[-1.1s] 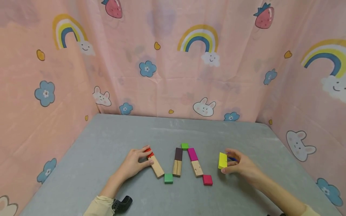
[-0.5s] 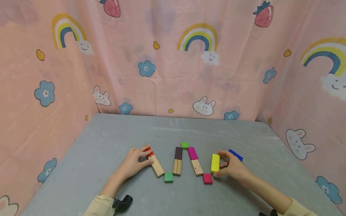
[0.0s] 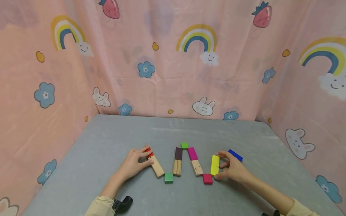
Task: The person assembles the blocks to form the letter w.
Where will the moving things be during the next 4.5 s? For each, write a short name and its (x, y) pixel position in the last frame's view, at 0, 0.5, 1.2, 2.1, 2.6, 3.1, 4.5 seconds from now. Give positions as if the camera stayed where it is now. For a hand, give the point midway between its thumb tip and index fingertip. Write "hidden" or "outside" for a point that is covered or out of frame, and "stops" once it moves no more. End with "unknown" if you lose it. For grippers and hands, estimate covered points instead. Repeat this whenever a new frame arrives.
blue rectangular block: (235, 155) (235, 155) (235, 155) (235, 155) (234, 157) (233, 155) (217, 150)
right hand: (220, 164) (220, 164) (223, 160) (240, 153) (238, 154) (236, 151) (222, 146)

